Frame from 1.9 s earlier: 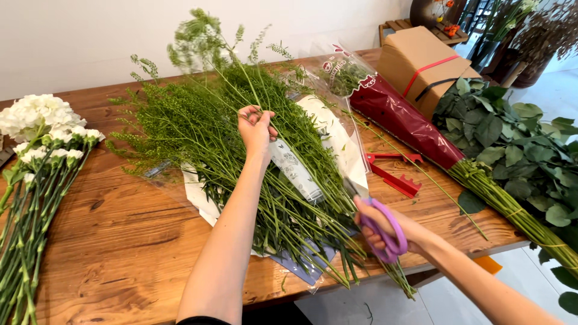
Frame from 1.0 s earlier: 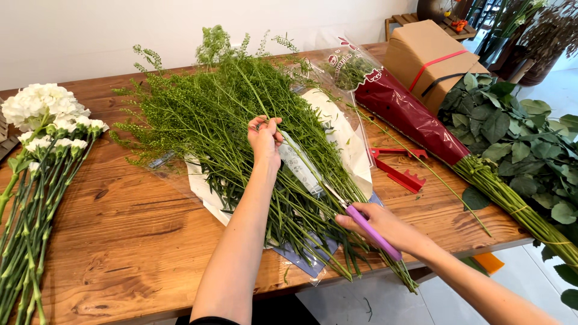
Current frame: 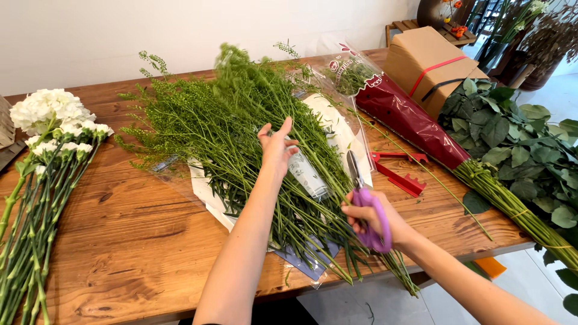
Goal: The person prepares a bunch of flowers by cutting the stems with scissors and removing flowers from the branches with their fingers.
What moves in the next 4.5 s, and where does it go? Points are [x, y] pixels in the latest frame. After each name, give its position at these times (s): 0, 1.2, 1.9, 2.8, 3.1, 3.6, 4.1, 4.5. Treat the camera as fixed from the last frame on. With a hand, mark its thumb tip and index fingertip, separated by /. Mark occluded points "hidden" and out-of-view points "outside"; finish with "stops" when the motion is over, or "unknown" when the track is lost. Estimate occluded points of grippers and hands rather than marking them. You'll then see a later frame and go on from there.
purple-handled scissors: [368, 209] [362, 220] [365, 216] [401, 186] [409, 191] [399, 214] [393, 222] [401, 205]
bunch of feathery green stems: [314, 149] [305, 144] [300, 140] [320, 144] [329, 156] [322, 151] [319, 151] [323, 139]
left hand: [291, 117]/[273, 125] [309, 133]/[306, 141] [301, 127]/[301, 134] [338, 157]/[329, 169] [368, 161]/[347, 172] [360, 178]/[342, 175] [358, 180]/[332, 173] [363, 160]/[320, 170]
right hand: [342, 209]/[345, 204] [333, 222]/[357, 220] [335, 218]/[355, 219] [376, 192]/[383, 181] [381, 196]/[387, 186] [376, 210]/[389, 212] [366, 225]/[379, 220] [378, 217]/[382, 202]

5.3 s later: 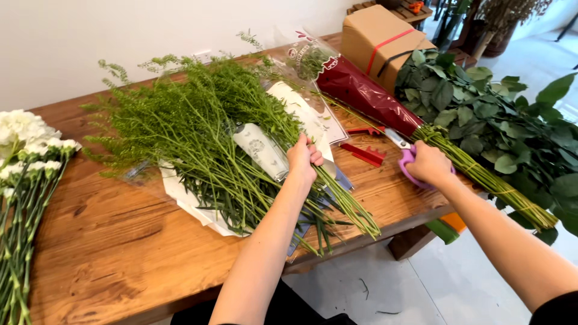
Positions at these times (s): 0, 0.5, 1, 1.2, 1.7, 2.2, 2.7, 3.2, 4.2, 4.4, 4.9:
purple-handled scissors: [411, 157] [360, 155] [348, 155] [357, 166] [336, 219] [338, 206] [344, 216] [351, 224] [346, 213] [346, 200] [330, 183]
bunch of feathery green stems: [280, 131] [284, 125] [267, 99] [241, 84] [233, 114] [229, 108] [236, 120] [231, 125] [228, 127] [227, 125] [234, 137]
left hand: [303, 134]/[309, 142] [310, 130]/[319, 142] [289, 96]/[300, 107] [265, 92]/[275, 105] [252, 112]/[263, 126] [246, 106]/[264, 123] [250, 120]/[261, 130] [242, 124]/[256, 134] [239, 125]/[251, 136] [246, 126]/[256, 135] [274, 152]/[267, 152]
right hand: [409, 164]/[414, 151] [361, 164]/[354, 157] [321, 168]/[333, 160] [336, 152]/[340, 176] [324, 187]/[312, 227] [331, 169]/[317, 210] [318, 202]/[323, 216] [329, 195]/[330, 227] [334, 178]/[327, 215] [334, 171]/[330, 197] [309, 188]/[315, 176]

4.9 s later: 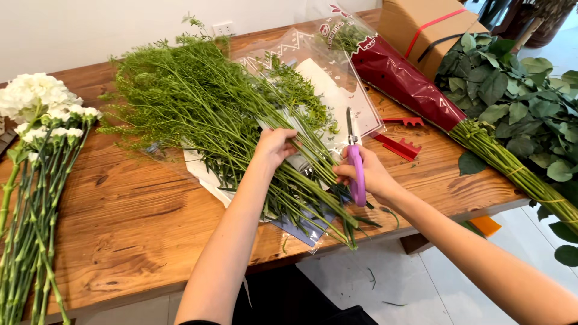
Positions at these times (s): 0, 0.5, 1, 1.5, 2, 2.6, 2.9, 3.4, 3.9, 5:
purple-handled scissors: [356, 166] [365, 155] [367, 181] [379, 206] [360, 198] [358, 189] [370, 205] [351, 198] [360, 197] [371, 181]
left hand: [298, 130]/[289, 129] [305, 135]/[295, 132] [301, 136]/[298, 133] [305, 130]/[298, 133] [310, 131]/[302, 134] [314, 130]/[307, 133] [317, 125]/[310, 133] [312, 127]/[306, 131] [314, 129]/[309, 133] [307, 118]/[293, 130]
right hand: [333, 170]/[341, 158] [342, 154]/[353, 144] [354, 142]/[345, 183] [355, 165]/[353, 215] [341, 159]/[336, 198] [343, 156]/[341, 183] [359, 162]/[344, 210] [332, 161]/[330, 194] [351, 154]/[336, 195] [349, 158]/[356, 178]

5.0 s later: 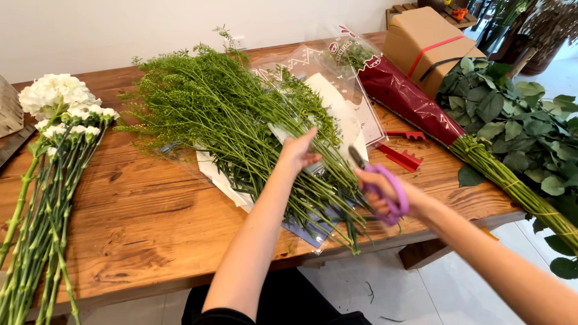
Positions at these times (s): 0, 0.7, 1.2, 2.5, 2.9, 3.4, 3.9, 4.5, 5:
purple-handled scissors: [379, 188] [397, 178] [410, 203] stops
bunch of feathery green stems: [280, 119] [258, 126] [258, 126] [325, 99] [320, 105] stops
pile of greenery in wrapping paper: [257, 146] [257, 146] [257, 146] [321, 121] [307, 132] stops
thin branching green sprig: hidden hidden hidden hidden hidden hidden [301, 122] [286, 115] [287, 140]
left hand: [317, 128]/[302, 140] [225, 157]/[221, 157] [197, 182]/[188, 182] [285, 119]/[264, 130] [254, 154]/[248, 159] [232, 191]/[229, 184] [234, 169]/[235, 169] [286, 129]/[301, 125] [282, 152]/[292, 150]
right hand: [357, 167]/[364, 186] [391, 180]/[398, 157] [256, 176]/[272, 154] [387, 142]/[410, 125] [342, 121]/[359, 88] [303, 131]/[304, 134] [321, 147]/[313, 158] [303, 188]/[295, 187] [316, 189]/[316, 198]

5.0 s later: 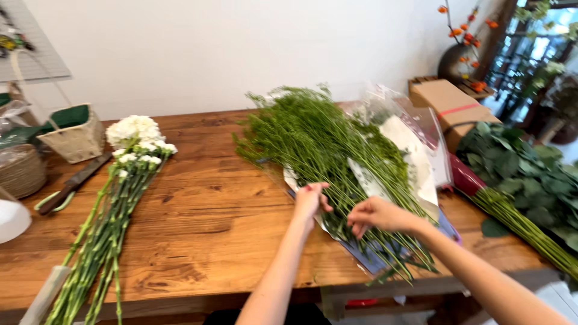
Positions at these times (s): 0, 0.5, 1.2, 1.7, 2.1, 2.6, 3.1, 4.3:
purple-handled scissors: [435, 237] [435, 237] [459, 220] [397, 190] [352, 201] [340, 206] [337, 207] [367, 201]
thin branching green sprig: [323, 176] [333, 179] [300, 185] [303, 185] [307, 186] [308, 187] [309, 187] [304, 192]
left hand: [318, 186]/[327, 185] [345, 192]/[344, 190] [300, 193]/[298, 191] [302, 192]/[300, 188] [306, 193]/[303, 189] [308, 193]/[305, 189] [309, 193]/[307, 189] [302, 197]/[301, 196]
right hand: [349, 216]/[348, 224] [442, 233]/[437, 229] [453, 230]/[452, 214] [389, 160]/[376, 181] [348, 174]/[332, 198] [340, 177]/[322, 201] [338, 176]/[319, 200] [359, 171]/[348, 198]

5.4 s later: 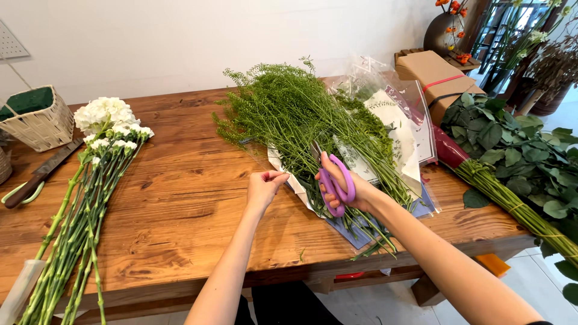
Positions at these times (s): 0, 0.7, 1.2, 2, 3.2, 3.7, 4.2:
purple-handled scissors: [332, 181] [330, 182] [366, 159] [362, 125] [368, 131] [338, 193] [304, 231]
thin branching green sprig: [289, 172] [292, 172] [264, 162] [304, 158] [310, 169] [269, 155] [248, 153]
left hand: [289, 176]/[286, 173] [292, 177]/[289, 173] [267, 162]/[273, 164] [312, 162]/[315, 168] [309, 172]/[312, 176] [271, 156]/[276, 157] [265, 155]/[269, 160]
right hand: [322, 149]/[316, 178] [321, 152]/[315, 179] [357, 140]/[356, 153] [342, 126]/[357, 112] [351, 121]/[357, 118] [316, 202]/[319, 198] [291, 235]/[292, 209]

